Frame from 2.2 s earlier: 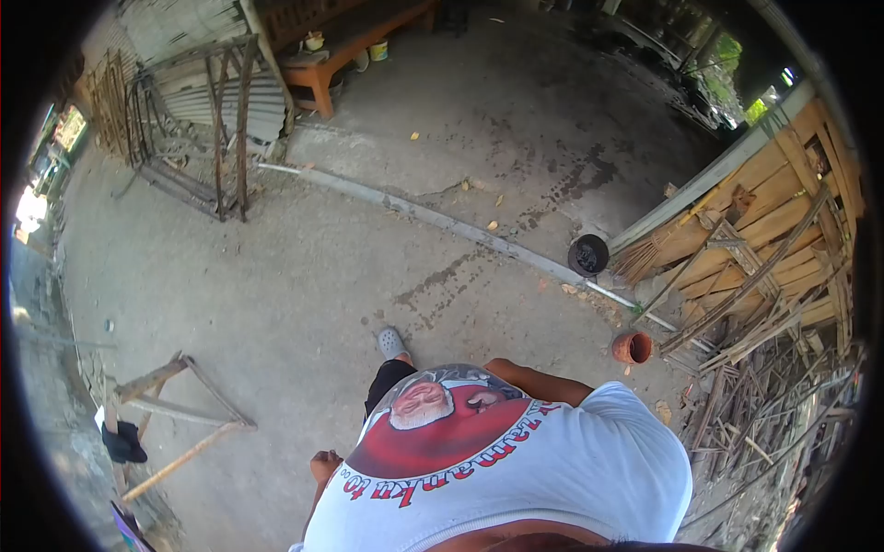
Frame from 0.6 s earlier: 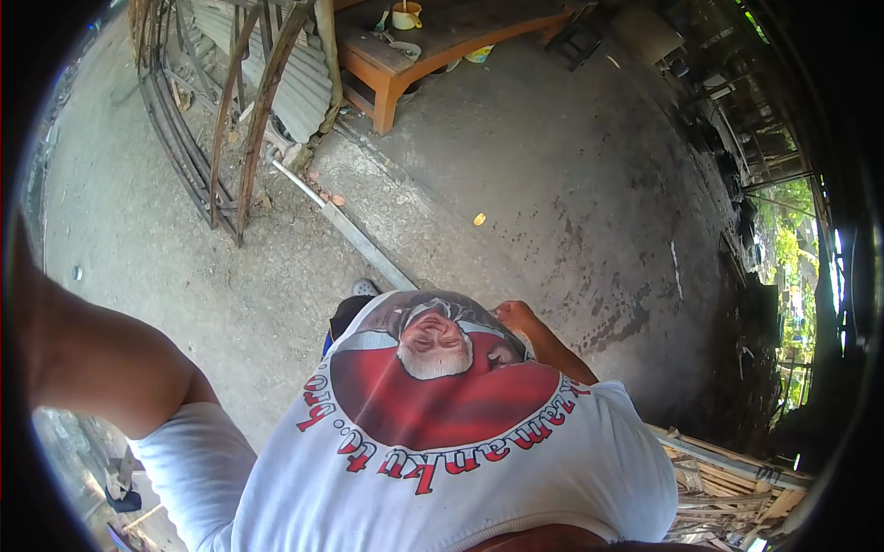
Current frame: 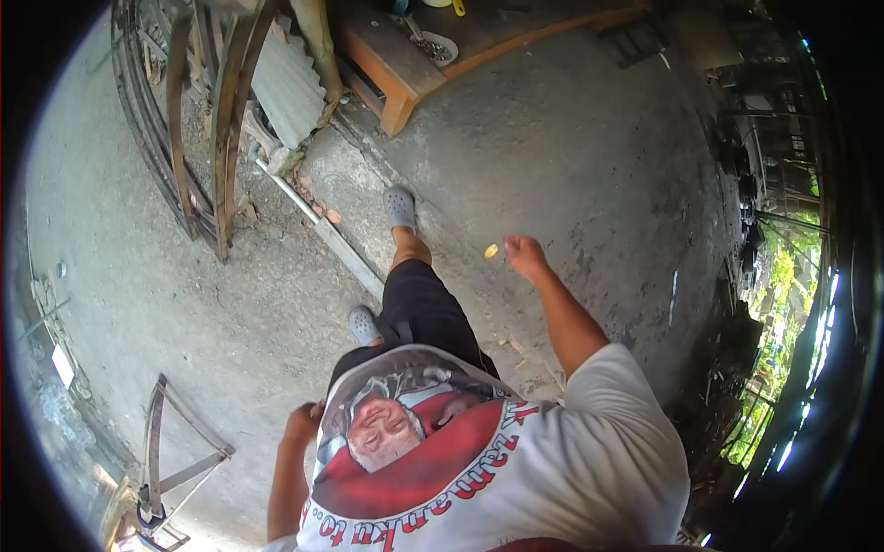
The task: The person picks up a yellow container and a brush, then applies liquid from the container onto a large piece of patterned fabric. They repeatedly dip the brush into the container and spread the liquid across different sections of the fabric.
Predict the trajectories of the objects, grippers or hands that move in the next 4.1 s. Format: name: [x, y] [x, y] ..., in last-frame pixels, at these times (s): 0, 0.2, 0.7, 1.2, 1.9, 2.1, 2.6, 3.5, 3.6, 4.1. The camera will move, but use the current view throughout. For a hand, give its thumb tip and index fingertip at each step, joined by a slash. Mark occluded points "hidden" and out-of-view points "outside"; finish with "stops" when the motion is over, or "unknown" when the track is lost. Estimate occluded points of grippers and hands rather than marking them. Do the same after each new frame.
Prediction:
yellow plastic scoop with handle: [441, 3] [441, 3] outside outside [364, 126] [242, 297] [212, 469] [250, 522] [249, 523] [256, 548]
wide paintbrush with yellow handle: [455, 51] [448, 8] outside outside [340, 137] [227, 322] [207, 493] [244, 532] [243, 533] outside
left hand: [317, 400]/[316, 401] [309, 415]/[311, 426] [331, 365]/[336, 375] [336, 328]/[340, 335] [323, 288]/[328, 284] [276, 336]/[284, 322] [233, 470]/[229, 466] [269, 526]/[269, 523] [269, 528]/[268, 524] outside
right hand: [504, 241]/[504, 241] [483, 89]/[486, 88] [448, 5]/[467, 7] [476, 14]/[475, 12] [427, 178]/[416, 171] [315, 320]/[303, 315] [251, 475]/[248, 466] [193, 491]/[198, 487] [200, 511]/[204, 507] outside

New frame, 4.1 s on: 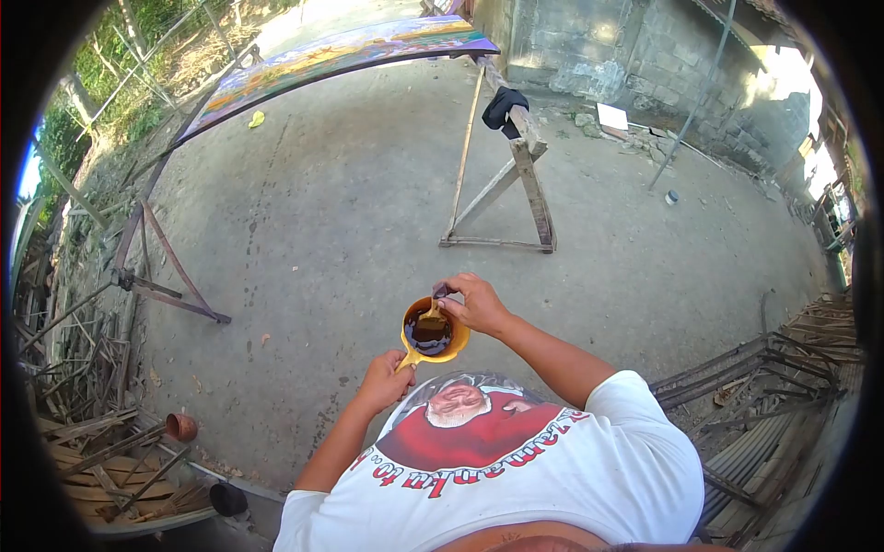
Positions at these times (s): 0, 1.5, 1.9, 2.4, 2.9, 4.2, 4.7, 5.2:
yellow plastic scoop with handle: [434, 331] [346, 138] [341, 112] [352, 86] [371, 72] [385, 51] [381, 60] [372, 74]
wide paintbrush with yellow handle: [434, 312] [351, 142] [347, 114] [358, 88] [379, 71] [404, 50] [441, 37] [472, 31]
left hand: [413, 363]/[415, 361] [341, 176]/[343, 177] [334, 144]/[336, 146] [343, 116]/[344, 118] [361, 99]/[362, 101] [374, 71]/[374, 73] [368, 84]/[368, 85] [359, 100]/[359, 100]
right hand: [443, 301]/[440, 285] [365, 142]/[359, 138] [360, 115]/[356, 111] [369, 90]/[365, 87] [388, 71]/[386, 70] [425, 43]/[417, 46] [460, 33]/[453, 35] [488, 29]/[482, 31]

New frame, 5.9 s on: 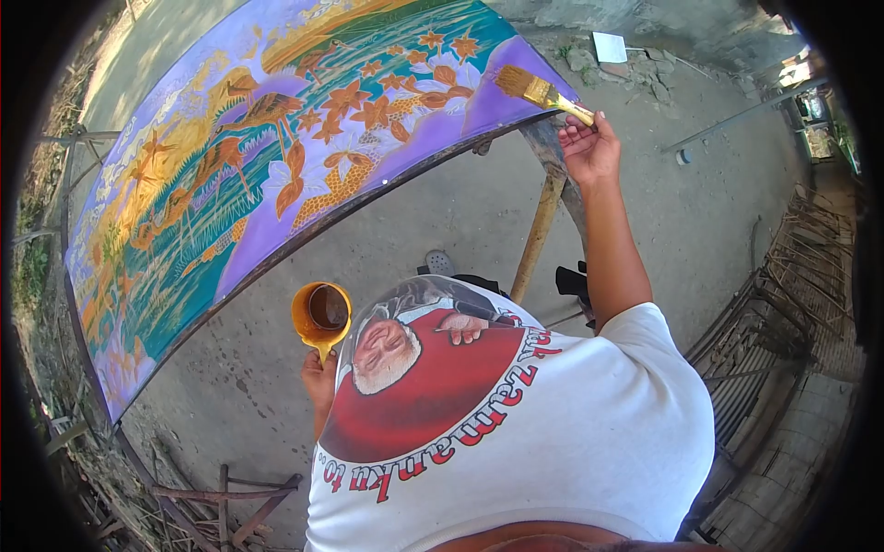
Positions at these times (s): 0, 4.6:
wide paintbrush with yellow handle: [546, 95] [493, 1]
right hand: [599, 109]/[580, 105] outside

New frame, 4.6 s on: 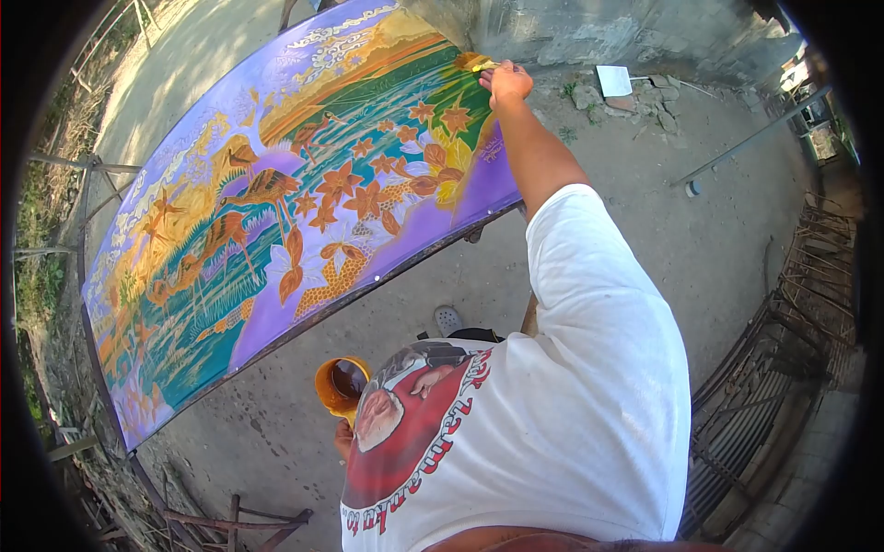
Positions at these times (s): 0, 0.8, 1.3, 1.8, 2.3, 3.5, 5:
yellow plastic scoop with handle: hidden hidden [384, 343] [388, 336] [353, 361] [347, 381] [346, 403]
wide paintbrush with yellow handle: [481, 63] [466, 186] [393, 352] [462, 234] [448, 127] [436, 90] [334, 136]
right hand: [504, 57]/[498, 59] [499, 159]/[490, 167] [404, 348]/[396, 342] [518, 227]/[498, 225] [477, 114]/[470, 115] [459, 75]/[453, 80] [348, 114]/[348, 120]

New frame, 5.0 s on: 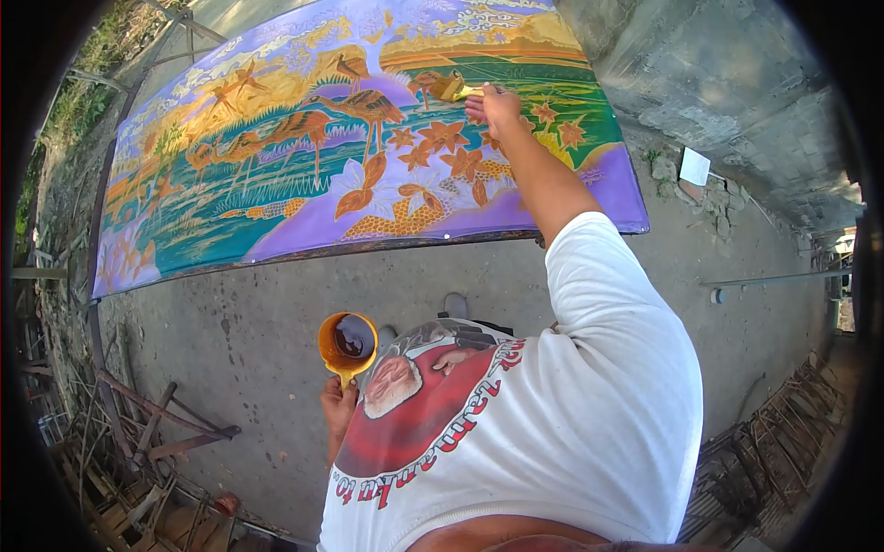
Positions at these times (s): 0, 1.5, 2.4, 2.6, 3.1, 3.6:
yellow plastic scoop with handle: [348, 342] [355, 359] [357, 361] [356, 359] stops
wide paintbrush with yellow handle: [460, 91] [435, 71] [408, 61] [409, 63] [436, 71] [441, 63]
left hand: [351, 376]/[352, 377] [363, 389]/[364, 390] [366, 391]/[366, 393] [365, 390]/[365, 391] stops
right hand: [484, 80]/[479, 84] [459, 57]/[456, 63] [422, 40]/[422, 44] [423, 39]/[423, 44] [452, 45]/[452, 53] [466, 47]/[462, 52]

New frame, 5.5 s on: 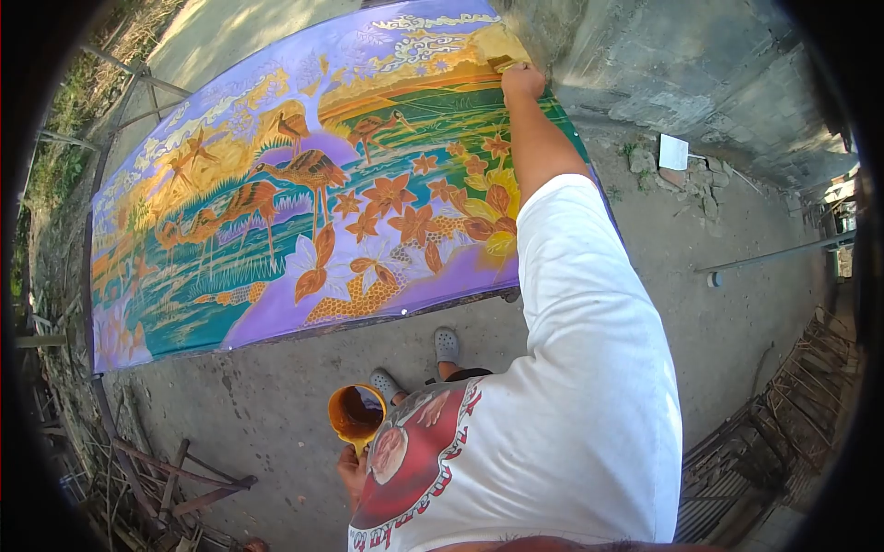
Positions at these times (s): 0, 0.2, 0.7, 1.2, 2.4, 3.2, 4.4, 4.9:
wide paintbrush with yellow handle: [508, 65] [466, 76] [482, 73] [464, 69] [466, 70] [466, 85] [342, 103] [400, 92]
right hand: [518, 62]/[516, 64] [491, 61]/[484, 65] [497, 64]/[493, 68] [480, 59]/[474, 65] [478, 62]/[475, 68] [484, 74]/[477, 79] [350, 87]/[350, 93] [414, 74]/[411, 82]

